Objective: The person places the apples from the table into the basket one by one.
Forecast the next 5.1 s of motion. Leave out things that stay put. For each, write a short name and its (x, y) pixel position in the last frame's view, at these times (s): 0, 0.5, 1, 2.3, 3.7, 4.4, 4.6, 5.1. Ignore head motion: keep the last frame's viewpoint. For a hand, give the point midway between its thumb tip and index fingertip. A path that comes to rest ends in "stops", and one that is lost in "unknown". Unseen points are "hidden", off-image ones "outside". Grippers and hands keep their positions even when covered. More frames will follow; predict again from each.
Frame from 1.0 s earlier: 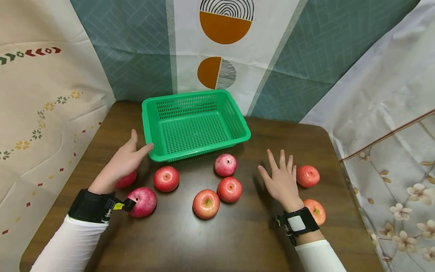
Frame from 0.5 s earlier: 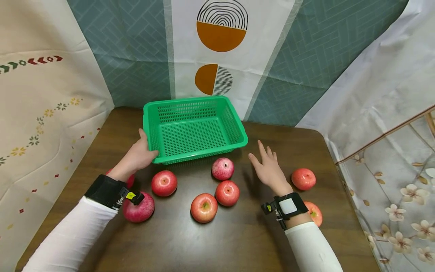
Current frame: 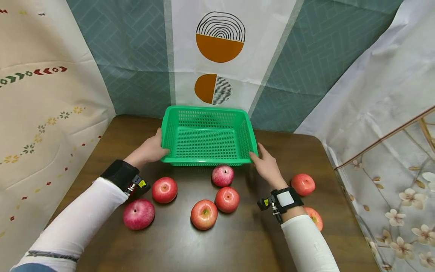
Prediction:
green plastic basket: (208, 138) (221, 137) stops
orange-red apple: (311, 220) (311, 220) (311, 220) (311, 220) (302, 215) (293, 198) (289, 186) (266, 146)
left hand: (164, 138) (178, 130) stops
right hand: (253, 147) (264, 152) (266, 153) (296, 207) (295, 215) (285, 197) (279, 187) (258, 146)

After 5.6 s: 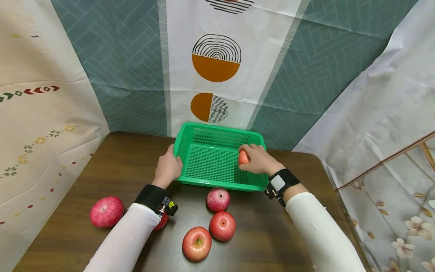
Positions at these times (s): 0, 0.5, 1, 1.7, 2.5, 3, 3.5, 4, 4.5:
right hand: (237, 159) (235, 153) (235, 153) (234, 154) (233, 149) (237, 149) (253, 154) (288, 173) (302, 192)

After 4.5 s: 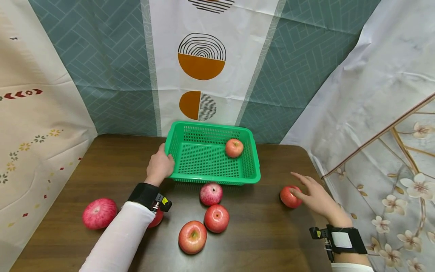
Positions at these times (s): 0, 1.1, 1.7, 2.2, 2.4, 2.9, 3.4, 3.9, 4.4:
red apple: (291, 196) (289, 195) (288, 195) (288, 194) (288, 194) (288, 194) (286, 192) (283, 179) (273, 166)
right hand: (289, 182) (281, 192) (282, 195) (282, 196) (281, 195) (281, 194) (281, 192) (276, 179) (267, 164)

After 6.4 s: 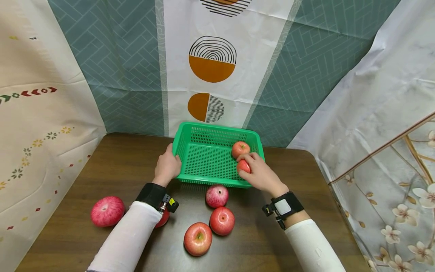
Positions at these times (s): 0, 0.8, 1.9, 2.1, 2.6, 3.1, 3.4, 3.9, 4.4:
red apple: (245, 168) (238, 171) (237, 173) (237, 173) (241, 174) stops
right hand: (237, 166) (231, 171) (229, 175) (229, 174) (230, 173) (236, 161) (253, 159) (264, 164) (262, 168)

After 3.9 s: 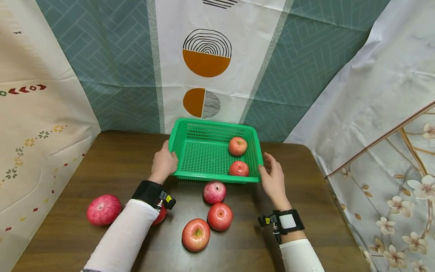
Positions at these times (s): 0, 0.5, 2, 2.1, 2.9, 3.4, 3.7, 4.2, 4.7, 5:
dark pink-red apple: (104, 210) (104, 210) (104, 210) (104, 210) (104, 210) (104, 210) (104, 210) (109, 207) (109, 207) (117, 188)
left hand: (169, 145) (169, 145) (171, 146) (171, 146) (127, 140) (97, 187) (107, 199) (120, 204) (115, 207) (124, 189)

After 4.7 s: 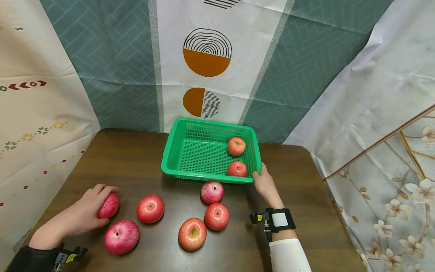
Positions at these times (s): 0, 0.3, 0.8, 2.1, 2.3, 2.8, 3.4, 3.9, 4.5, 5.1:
dark pink-red apple: (106, 205) (114, 186) (177, 155) (224, 150) (225, 152) (228, 155) (228, 154) (228, 156) (228, 154) (224, 153)
left hand: (113, 205) (122, 187) (181, 156) (224, 151) (225, 151) (228, 154) (228, 156) (229, 159) (230, 155) (232, 146)

